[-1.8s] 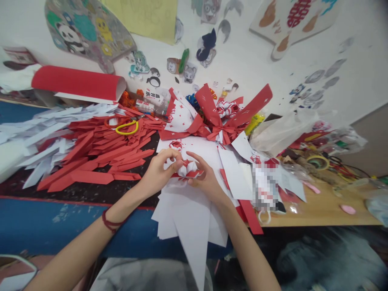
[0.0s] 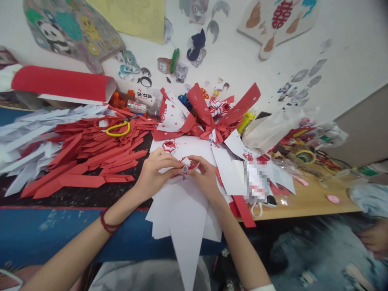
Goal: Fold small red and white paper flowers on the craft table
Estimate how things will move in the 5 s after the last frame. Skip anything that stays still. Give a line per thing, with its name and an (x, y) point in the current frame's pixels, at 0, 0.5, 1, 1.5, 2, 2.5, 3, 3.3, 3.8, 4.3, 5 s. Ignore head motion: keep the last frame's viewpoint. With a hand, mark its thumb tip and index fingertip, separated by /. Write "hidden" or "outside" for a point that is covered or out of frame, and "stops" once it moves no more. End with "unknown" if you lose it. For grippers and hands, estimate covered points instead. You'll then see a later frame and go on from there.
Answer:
small red and white folded paper flower: (189, 166) (186, 169) (186, 162) (184, 156) (183, 163) (186, 164) (187, 167) (189, 166) (190, 174) (188, 177) (192, 169)
left hand: (184, 170)/(184, 167) (181, 166)/(185, 166) (180, 166)/(187, 163) (179, 167)/(184, 163) (178, 173)/(182, 175) (180, 168)/(186, 167) (185, 166)/(183, 165) (185, 171)/(185, 172) (186, 174)/(183, 174) (187, 170)/(181, 173) (187, 173)/(188, 170)
right hand: (185, 170)/(187, 159) (189, 166)/(188, 157) (191, 167)/(189, 168) (190, 167)/(184, 166) (190, 171)/(184, 175) (195, 167)/(190, 169) (200, 159)/(198, 150) (205, 156)/(190, 157) (190, 167)/(181, 165) (189, 174)/(180, 170) (197, 160)/(183, 160)

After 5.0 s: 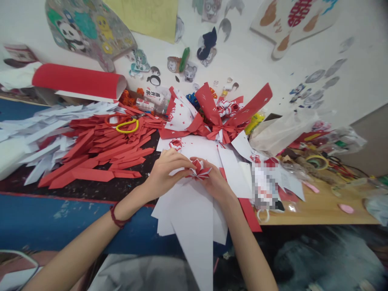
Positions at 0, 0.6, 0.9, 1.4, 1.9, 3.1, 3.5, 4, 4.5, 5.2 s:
small red and white folded paper flower: (199, 169) (190, 159) (188, 163) (190, 162) (191, 164) (192, 171) (193, 170) (195, 171) (195, 170) (190, 165)
left hand: (194, 172)/(195, 169) (186, 168)/(190, 167) (187, 172)/(189, 174) (187, 171)/(187, 171) (186, 170)/(189, 171) (188, 161)/(184, 164) (187, 160)/(183, 162) (194, 170)/(192, 167) (190, 167)/(193, 167) (188, 165)/(187, 168)
right hand: (204, 159)/(190, 159) (193, 169)/(193, 164) (194, 171)/(189, 174) (197, 169)/(192, 173) (196, 168)/(194, 171) (185, 181)/(186, 163) (185, 178)/(188, 162) (184, 177)/(186, 164) (185, 177)/(188, 161) (195, 169)/(193, 166)

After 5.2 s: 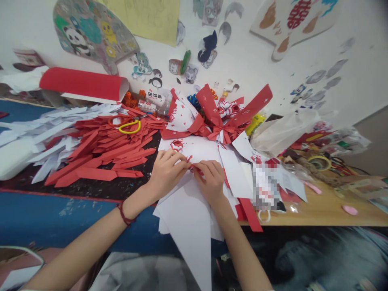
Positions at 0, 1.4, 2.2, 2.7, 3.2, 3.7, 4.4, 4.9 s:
left hand: (189, 165)/(187, 167) (191, 160)/(188, 164) (187, 164)/(181, 169) (187, 159)/(183, 156) (192, 167)/(190, 162) (188, 165)/(192, 164) (186, 175)/(181, 180) (187, 166)/(188, 165)
right hand: (196, 168)/(193, 166) (197, 168)/(202, 148) (189, 178)/(189, 164) (200, 170)/(202, 154) (195, 169)/(205, 153) (197, 167)/(196, 166) (190, 174)/(190, 182) (196, 167)/(191, 168)

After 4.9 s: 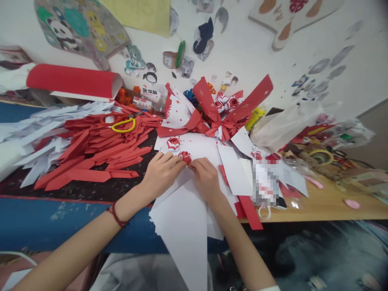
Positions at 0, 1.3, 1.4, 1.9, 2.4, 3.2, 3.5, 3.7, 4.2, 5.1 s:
small red and white folded paper flower: (186, 158) (190, 164) (189, 165) (187, 170) (187, 156) (190, 143) (186, 139) (185, 143) stops
left hand: (183, 165)/(185, 164) (185, 159)/(182, 160) (184, 159)/(181, 162) (184, 158)/(180, 160) (188, 158)/(189, 149) (185, 143)/(185, 144) (178, 141)/(178, 141) (180, 144)/(180, 145) (181, 147)/(182, 148) (186, 155)/(182, 158)
right hand: (193, 166)/(187, 166) (185, 167)/(185, 154) (183, 169)/(183, 156) (179, 177)/(179, 156) (181, 160)/(186, 140) (186, 150)/(187, 134) (187, 148)/(190, 136) (184, 148)/(185, 143) (187, 148)/(185, 145) (190, 153)/(189, 159)

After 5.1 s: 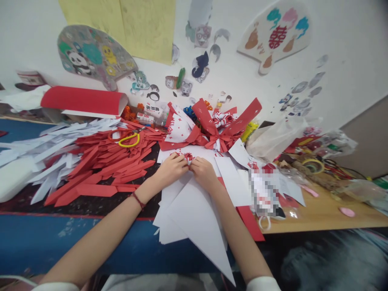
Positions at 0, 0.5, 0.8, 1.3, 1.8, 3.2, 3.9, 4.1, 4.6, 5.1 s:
left hand: (188, 168)/(185, 171) (187, 163)/(187, 164) (189, 164)/(188, 167) (192, 162)/(190, 162) (192, 157)/(191, 157) (188, 158)/(190, 160) (188, 169)/(187, 171) (190, 172)/(188, 174) (187, 166)/(188, 167) (189, 163)/(188, 167)
right hand: (192, 165)/(191, 171) (191, 163)/(190, 165) (196, 163)/(194, 168) (198, 159)/(196, 163) (198, 154)/(193, 153) (190, 163)/(192, 155) (193, 167)/(193, 172) (195, 169)/(193, 173) (192, 167)/(192, 167) (196, 162)/(194, 166)

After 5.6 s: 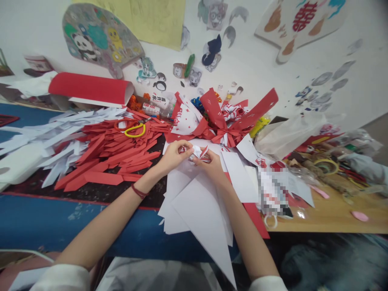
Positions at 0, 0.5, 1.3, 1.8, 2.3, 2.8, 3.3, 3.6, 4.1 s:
left hand: (193, 150)/(192, 151) (194, 149)/(189, 153) (196, 150)/(193, 152) (196, 154)/(193, 152) (196, 157)/(194, 156) (196, 158)/(195, 158) (194, 156)/(192, 158) (194, 155)/(190, 156) (199, 160)/(200, 153)
right hand: (193, 159)/(194, 149) (189, 166)/(190, 155) (197, 156)/(195, 150) (192, 162)/(194, 149) (193, 162)/(194, 151) (193, 163)/(195, 152) (191, 164)/(194, 155) (191, 167)/(192, 152) (193, 162)/(195, 146)

